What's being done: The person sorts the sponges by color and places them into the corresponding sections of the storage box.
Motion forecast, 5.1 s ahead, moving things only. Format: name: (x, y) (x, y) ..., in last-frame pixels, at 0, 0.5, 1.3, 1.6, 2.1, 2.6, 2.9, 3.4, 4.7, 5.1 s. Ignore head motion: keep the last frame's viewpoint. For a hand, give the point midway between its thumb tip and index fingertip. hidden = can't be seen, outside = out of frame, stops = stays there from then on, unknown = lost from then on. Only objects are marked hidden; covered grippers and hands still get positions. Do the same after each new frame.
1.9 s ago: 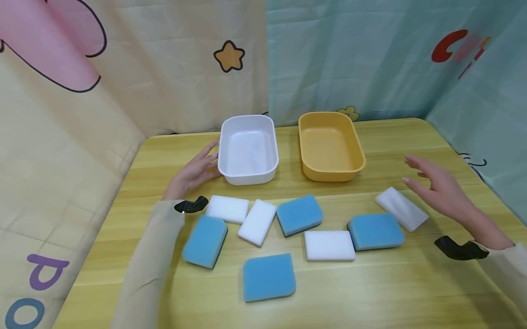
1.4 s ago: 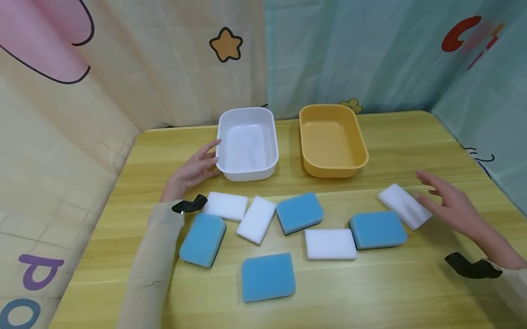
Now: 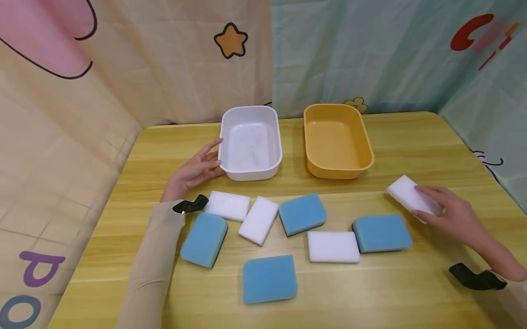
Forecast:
white rectangular sponge: (413, 197) (404, 174) (344, 155) (327, 152) (298, 146) (279, 138) (270, 134) (256, 134) (256, 143) (256, 143)
right hand: (416, 203) (406, 181) (347, 162) (329, 158) (300, 149) (281, 141) (273, 136) (259, 136) (254, 132) (254, 133)

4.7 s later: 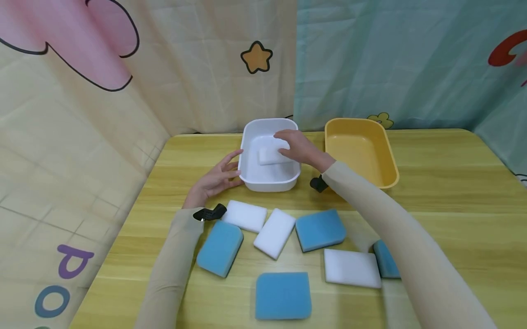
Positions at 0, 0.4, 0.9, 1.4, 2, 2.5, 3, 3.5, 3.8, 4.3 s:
right hand: (274, 143) (275, 144) (276, 143) (286, 139) (304, 146) (327, 159) (340, 178) (348, 202) (350, 216) (351, 237)

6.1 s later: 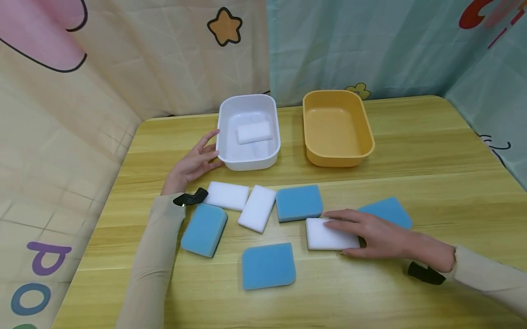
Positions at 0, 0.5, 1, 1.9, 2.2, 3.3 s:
white rectangular sponge: (332, 234) (331, 231) (329, 227) (307, 212) (297, 204) (275, 165)
right hand: (332, 240) (331, 238) (330, 234) (309, 219) (298, 211) (278, 171)

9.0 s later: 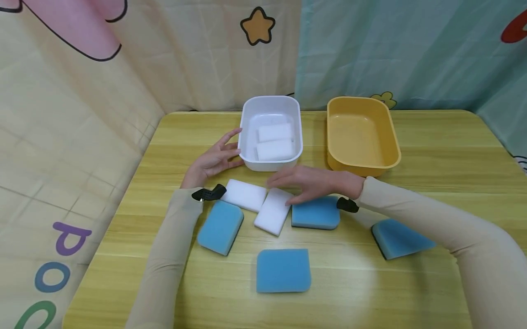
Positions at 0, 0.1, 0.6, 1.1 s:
right hand: (274, 197) (274, 200) (275, 208) (275, 210)

